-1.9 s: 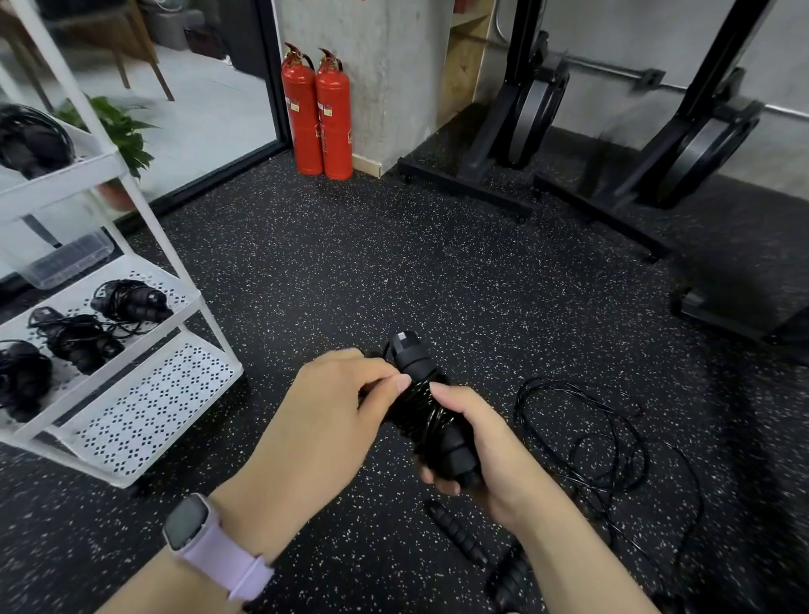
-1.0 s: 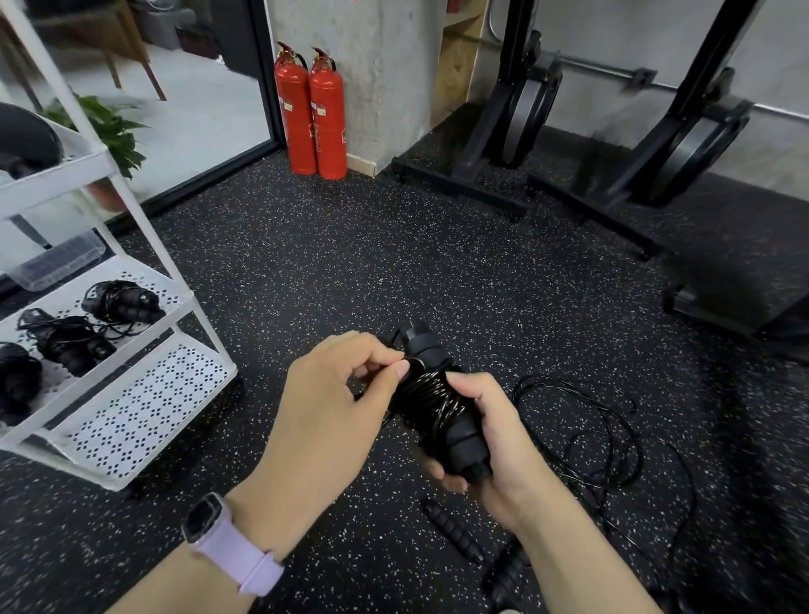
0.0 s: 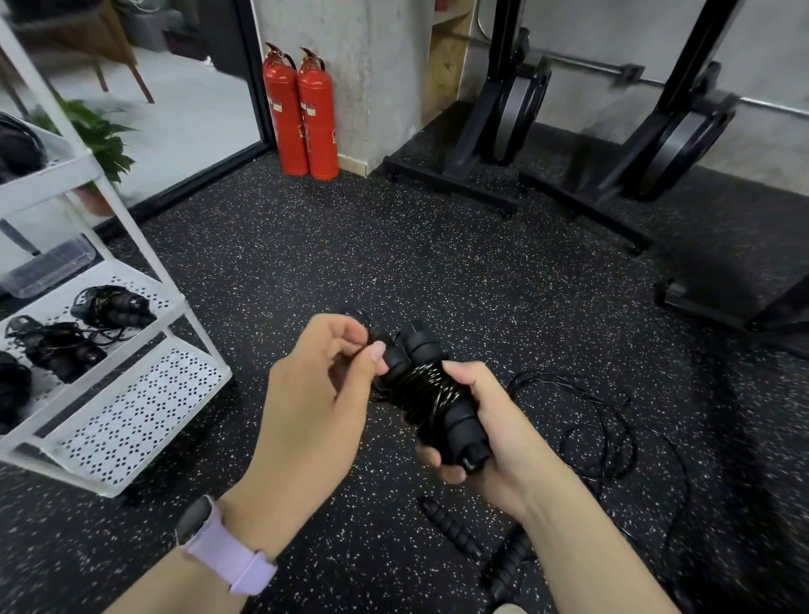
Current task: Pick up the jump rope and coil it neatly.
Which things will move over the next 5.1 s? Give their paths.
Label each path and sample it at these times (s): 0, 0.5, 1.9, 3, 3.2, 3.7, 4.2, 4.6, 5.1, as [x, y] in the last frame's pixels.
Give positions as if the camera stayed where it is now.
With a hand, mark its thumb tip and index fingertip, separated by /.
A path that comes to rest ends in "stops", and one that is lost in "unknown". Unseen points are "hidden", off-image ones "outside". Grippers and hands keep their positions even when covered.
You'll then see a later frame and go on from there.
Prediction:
black jump rope: [430, 395] [432, 393] [447, 414] [442, 422] [442, 404] [421, 391] [376, 350] [373, 344] [258, 329]
left hand: [378, 347]/[376, 341] [377, 335]/[380, 364] [431, 436]/[466, 384] [452, 472]/[455, 386] [446, 453]/[434, 360] [412, 364]/[426, 395] [370, 330]/[373, 344] [364, 330]/[374, 334] [253, 307]/[260, 319]
right hand: [436, 368]/[397, 387] [426, 364]/[408, 380] [425, 365]/[403, 381] [445, 360]/[405, 390] [447, 359]/[401, 385] [441, 363]/[400, 371] [412, 339]/[399, 310] [409, 340]/[405, 299] [289, 320]/[284, 284]

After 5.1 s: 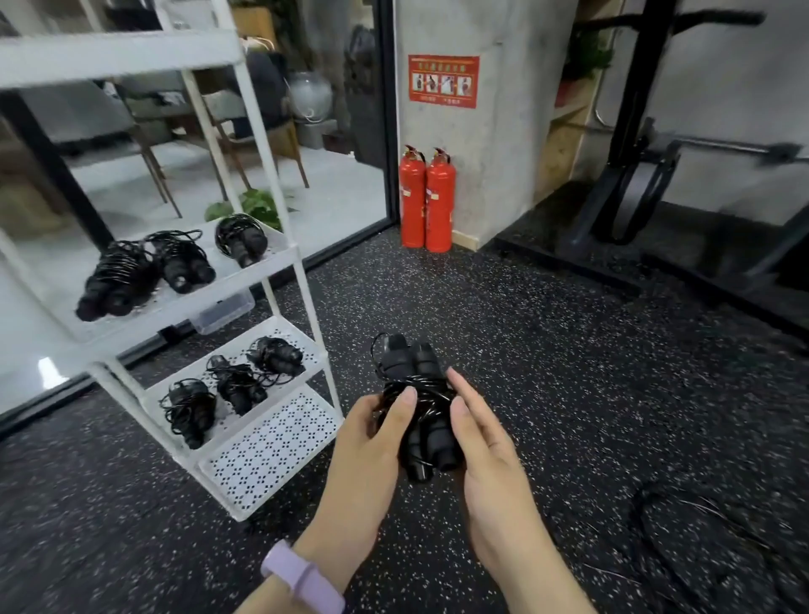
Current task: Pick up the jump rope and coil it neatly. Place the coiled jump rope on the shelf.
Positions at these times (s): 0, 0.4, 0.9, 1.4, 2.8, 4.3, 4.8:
black jump rope: [418, 405] [253, 390] [144, 311] [2, 133] outside outside outside
left hand: [418, 386]/[414, 394] [230, 365]/[266, 378] [105, 266]/[164, 309] outside outside outside outside
right hand: [451, 404]/[443, 369] [264, 388]/[288, 349] [164, 295]/[175, 270] [60, 104]/[29, 87] outside outside outside

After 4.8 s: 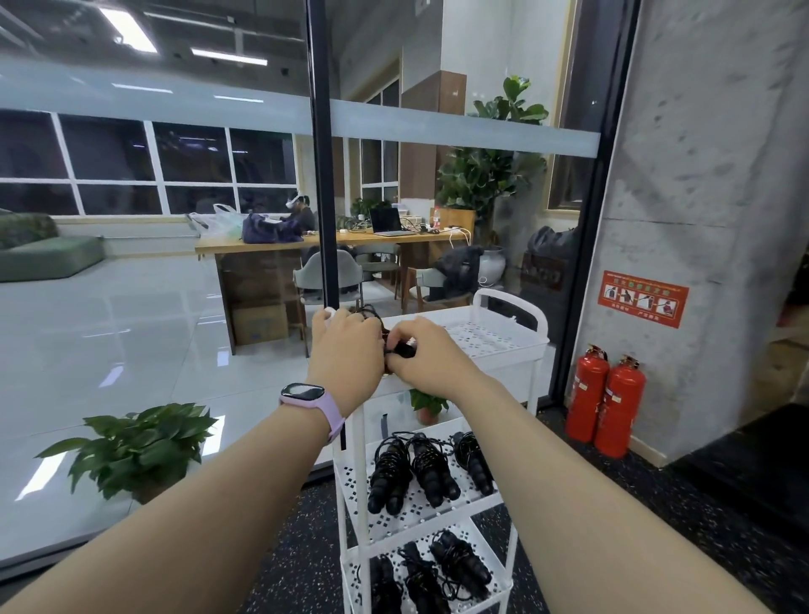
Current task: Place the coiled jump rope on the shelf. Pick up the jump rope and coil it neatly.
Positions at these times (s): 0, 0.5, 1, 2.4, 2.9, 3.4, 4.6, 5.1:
black jump rope: [386, 339] [403, 334] [414, 343] hidden hidden hidden hidden hidden
left hand: [372, 337]/[372, 342] [378, 336]/[380, 334] [399, 338]/[391, 331] outside outside outside outside outside
right hand: [387, 356]/[387, 350] [404, 358]/[393, 351] [437, 356]/[423, 361] outside outside outside outside outside

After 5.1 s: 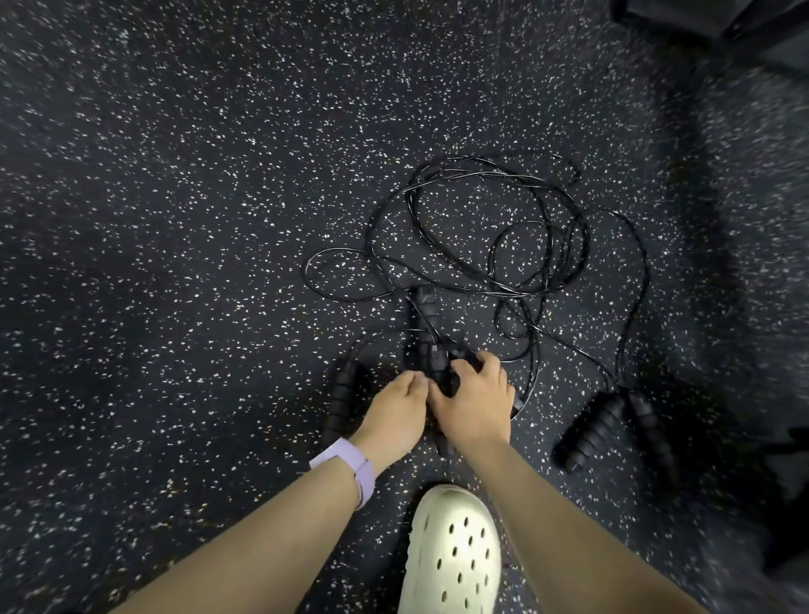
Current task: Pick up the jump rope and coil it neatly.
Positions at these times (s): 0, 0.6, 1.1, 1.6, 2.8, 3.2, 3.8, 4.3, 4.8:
black jump rope: [442, 370] [419, 334] hidden hidden hidden hidden hidden hidden hidden
left hand: [420, 377]/[426, 379] [400, 314]/[420, 331] [308, 171]/[375, 250] unknown
right hand: [427, 378]/[451, 365] [384, 350]/[408, 325] [275, 251]/[418, 110] unknown

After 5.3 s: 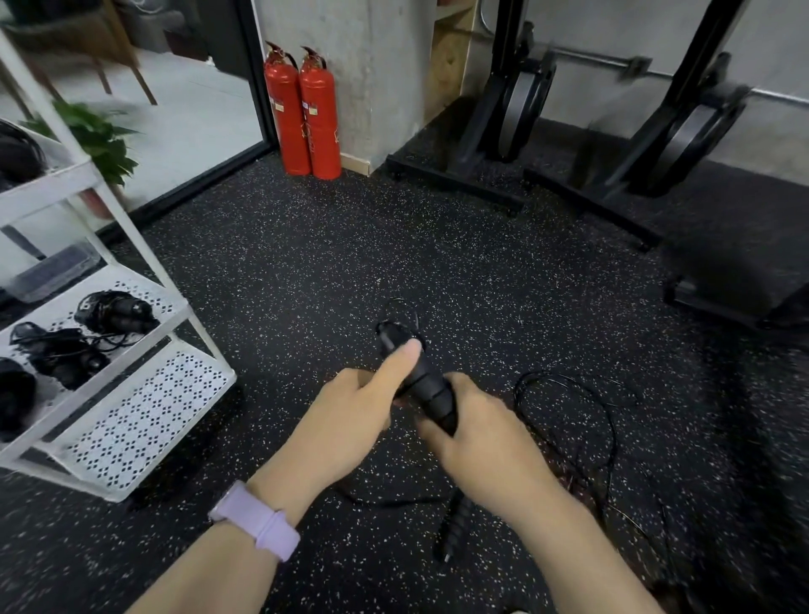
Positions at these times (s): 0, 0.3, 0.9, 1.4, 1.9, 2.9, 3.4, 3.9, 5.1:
black jump rope: [420, 377] [393, 380] [419, 350] [396, 367] [421, 341] [404, 338] [383, 353] [405, 338] [420, 344]
left hand: [416, 340]/[397, 413] [400, 352]/[393, 401] [409, 346]/[403, 402] [399, 338]/[378, 387] [405, 339]/[393, 406] [406, 341]/[385, 397] [392, 332]/[367, 374] [399, 334]/[379, 393] [386, 338]/[392, 384]
right hand: [416, 417]/[430, 394] [378, 425]/[403, 388] [426, 380]/[433, 406] [445, 344]/[405, 377] [443, 358]/[432, 382] [436, 351]/[406, 371] [387, 402]/[411, 354] [440, 348]/[404, 363] [423, 374]/[436, 358]

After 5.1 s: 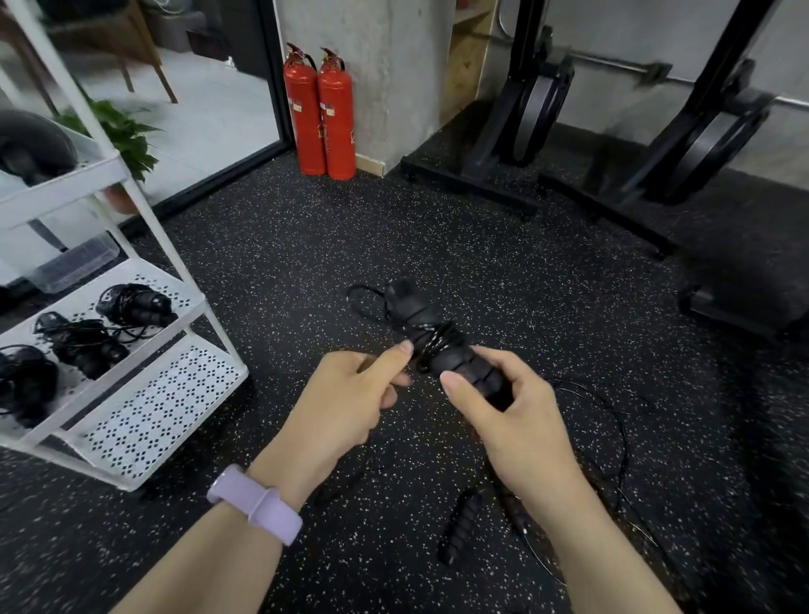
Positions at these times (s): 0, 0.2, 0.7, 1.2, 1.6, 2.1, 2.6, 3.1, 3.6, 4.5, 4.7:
black jump rope: [439, 346] [426, 353] [440, 349] [452, 347] [418, 364] [429, 351] [436, 346] [428, 335] [462, 322] [423, 333] [430, 330]
left hand: [405, 338]/[409, 384] [402, 366]/[397, 382] [423, 332]/[411, 375] [417, 364]/[418, 399] [418, 331]/[416, 386] [422, 323]/[423, 384] [434, 348]/[420, 389] [433, 350]/[409, 393] [432, 356]/[436, 387] [432, 351]/[408, 389] [437, 357]/[435, 384]
right hand: [442, 376]/[455, 360] [425, 398]/[450, 358] [481, 347]/[411, 384] [451, 380]/[465, 361] [419, 407]/[437, 351] [476, 348]/[424, 379] [439, 388]/[461, 346] [478, 344]/[418, 363] [469, 358]/[480, 328] [463, 346]/[421, 363] [467, 356]/[423, 363]

